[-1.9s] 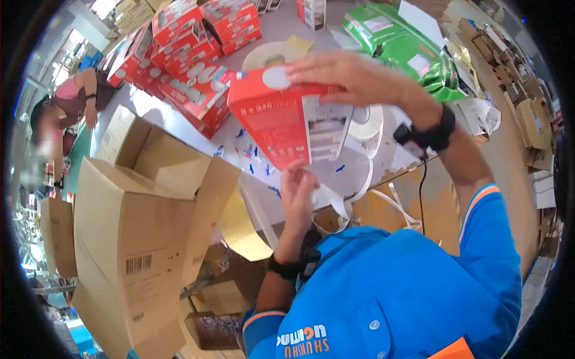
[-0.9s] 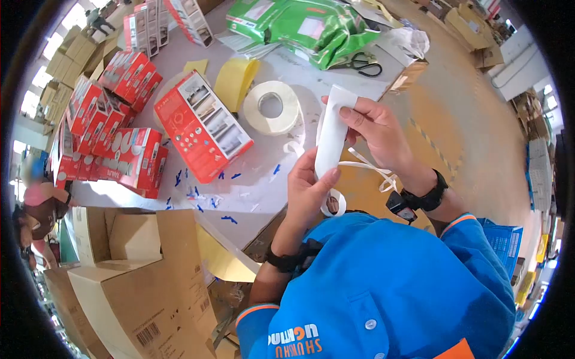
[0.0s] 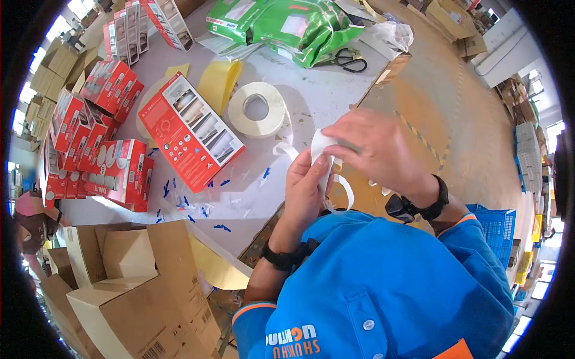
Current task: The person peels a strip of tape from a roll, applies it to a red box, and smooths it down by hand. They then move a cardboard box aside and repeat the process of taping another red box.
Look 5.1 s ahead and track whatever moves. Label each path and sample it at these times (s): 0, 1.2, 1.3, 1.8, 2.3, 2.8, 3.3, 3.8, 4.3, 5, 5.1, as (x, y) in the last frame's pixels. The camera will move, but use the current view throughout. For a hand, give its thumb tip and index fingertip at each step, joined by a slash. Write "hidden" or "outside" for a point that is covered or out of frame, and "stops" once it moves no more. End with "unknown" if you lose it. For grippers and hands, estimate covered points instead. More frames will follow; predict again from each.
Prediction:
red Xanlite product box: (190, 132) (190, 132) (190, 132) (190, 132) (190, 132) (190, 132) (190, 132) (182, 130) (190, 160) (190, 155) (192, 155)
white tape backing strip: (322, 153) (319, 140) (326, 140) (294, 143) (241, 136) (233, 132) (205, 166) (198, 179) (229, 210) (229, 207) (222, 209)
left hand: (322, 152)/(329, 146) (323, 142)/(323, 136) (328, 142)/(327, 136) (297, 145)/(298, 139) (245, 139)/(248, 136) (235, 140)/(240, 128) (166, 173)/(158, 179) (178, 156)/(173, 151) (196, 197)/(160, 198) (174, 166)/(152, 165) (176, 167)/(151, 166)
right hand: (332, 146)/(336, 135) (331, 129)/(327, 126) (336, 128)/(334, 129) (309, 135)/(306, 131) (251, 128)/(253, 125) (231, 107)/(237, 113) (191, 62)/(189, 67) (169, 64)/(166, 66) (207, 114)/(208, 111) (140, 103)/(132, 100) (141, 103)/(134, 101)

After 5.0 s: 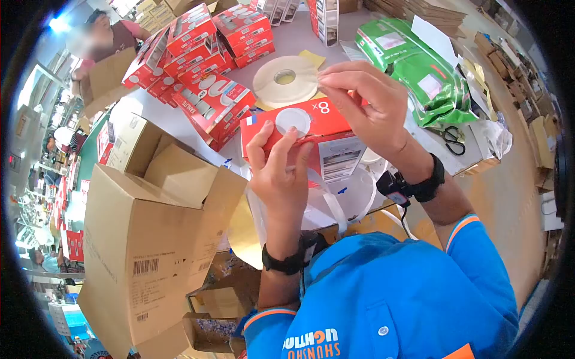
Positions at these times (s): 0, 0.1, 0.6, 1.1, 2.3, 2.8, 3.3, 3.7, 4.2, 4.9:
red Xanlite product box: (305, 139) (305, 139) (299, 137) (306, 133) (317, 130) (307, 134) (313, 146) stops
white tape backing strip: (331, 202) (325, 200) (316, 193) (317, 195) (315, 208) (310, 226) (303, 320) (330, 350) (314, 355) (282, 357)
left hand: (306, 143)/(292, 130) (307, 144)/(290, 130) (307, 139)/(286, 128) (303, 141)/(286, 129) (292, 152)/(284, 130) (288, 160)/(274, 130) (271, 322)/(270, 309) outside outside outside
right hand: (331, 83)/(329, 78) (327, 83)/(324, 78) (316, 111)/(314, 102) (325, 147)/(317, 135) (349, 138)/(336, 131) (302, 143)/(297, 131) (282, 322)/(267, 319) (270, 353)/(268, 350) (245, 352)/(249, 358) (242, 345)/(249, 344)

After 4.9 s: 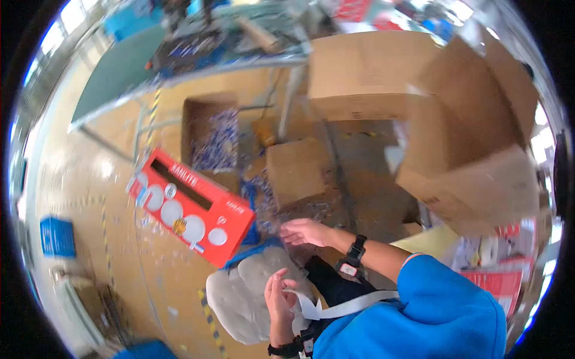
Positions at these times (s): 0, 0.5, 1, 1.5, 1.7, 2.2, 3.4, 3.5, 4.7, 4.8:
white tape backing strip: (328, 310) (377, 318) (445, 256) (507, 171) (487, 166) (434, 153) (443, 138) (444, 137) (426, 146) (425, 145)
large open cardboard box: (472, 135) (472, 135) (471, 145) (489, 114) (488, 92) (468, 93) (514, 68) (514, 68) (478, 92) (464, 100)
open cardboard box: (364, 76) (364, 76) (364, 76) (364, 76) (364, 76) (364, 76) (514, 31) hidden hidden hidden
left hand: (274, 274)/(282, 270) (376, 267)/(363, 246) (454, 189)/(450, 173) (505, 138)/(503, 130) (494, 123)/(491, 117) (418, 111)/(412, 109) unknown
right hand: (289, 221)/(281, 228) (518, 243)/(523, 234) (480, 231)/(479, 231) (491, 178)/(476, 170) (493, 154)/(488, 152) (485, 129)/(483, 128) unknown

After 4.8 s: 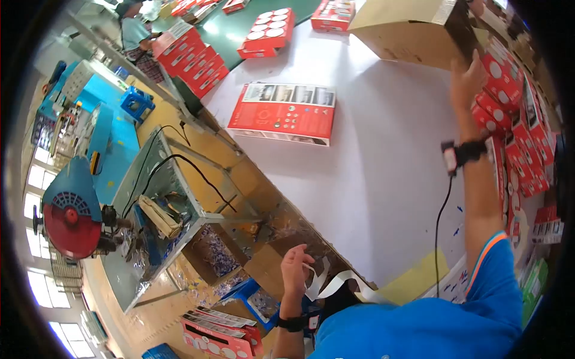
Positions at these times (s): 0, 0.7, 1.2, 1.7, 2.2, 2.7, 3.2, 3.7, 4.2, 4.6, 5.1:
red Xanlite product box: (284, 113) (294, 139) (346, 229) (359, 313) (391, 358) (437, 326) (445, 266) (444, 261) (438, 253) stops
white tape backing strip: (331, 285) (326, 288) (339, 293) (403, 339) outside outside outside (437, 346) outside outside (473, 349)
left hand: (299, 248)/(305, 246) (302, 252)/(303, 246) (322, 248)/(322, 242) outside/(319, 333) outside outside/(433, 355) (455, 323)/(454, 307) (475, 310)/(478, 294) unknown
right hand: (448, 57)/(463, 48) (326, 139)/(340, 112) (380, 238)/(386, 212) (424, 352)/(446, 326) (448, 353)/(453, 341) (474, 318)/(466, 311) (476, 338)/(475, 331) unknown

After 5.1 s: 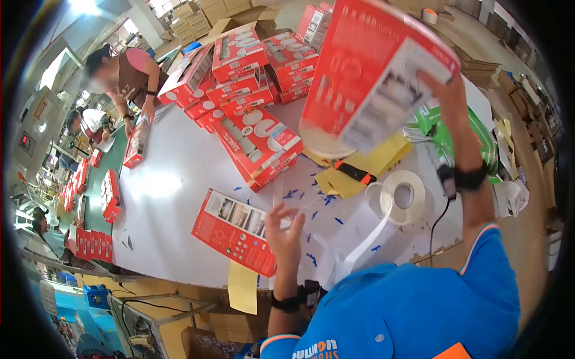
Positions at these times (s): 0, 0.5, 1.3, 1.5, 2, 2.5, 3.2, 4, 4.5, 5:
red Xanlite product box: (377, 76) (365, 58) (369, 68) stops
red Xanlite product box: (237, 232) (237, 232) (242, 232) (241, 232) (318, 209) (346, 220) (344, 226) (351, 223) (353, 229) (356, 236)
white tape backing strip: (337, 265) (318, 241) (273, 293) (270, 289) (353, 284) (379, 282) (378, 283) (377, 278) (342, 302) (355, 319)
left hand: (299, 216)/(282, 204) (295, 223)/(293, 220) (237, 270)/(235, 272) (250, 259)/(240, 255) (296, 254)/(273, 242) (335, 259)/(317, 236) (333, 253)/(315, 231) (336, 255)/(313, 234) (305, 285)/(297, 271) (318, 318)/(329, 307)
right hand: (416, 72)/(425, 58) (366, 46)/(381, 44) (259, 220)/(261, 207) (253, 230)/(250, 210) (351, 238)/(346, 206) (404, 247)/(413, 221) (371, 241)/(373, 237) (388, 229)/(397, 201) (396, 235)/(403, 196) (413, 276)/(420, 256)

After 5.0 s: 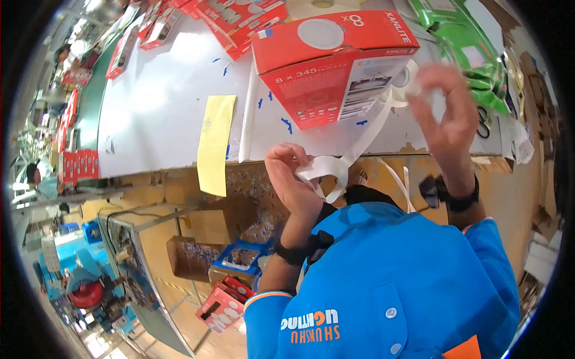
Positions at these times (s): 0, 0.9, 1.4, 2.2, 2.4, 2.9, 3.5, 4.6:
white tape backing strip: (325, 172) (479, 168) (494, 166) (477, 145) (474, 145) (464, 143) (481, 164) (445, 146)
left hand: (271, 160)/(290, 149) (460, 184)/(460, 179) (462, 184)/(461, 180) (471, 150)/(475, 155) (472, 147)/(476, 153) (470, 135)/(475, 139) (470, 183)/(477, 176) (442, 154)/(444, 155)
right hand: (408, 107)/(413, 69) (504, 155)/(495, 141) (523, 156)/(511, 143) (497, 145)/(495, 151) (485, 153)/(490, 152) (479, 163)/(478, 167) (499, 161)/(491, 161) (458, 150)/(457, 147)

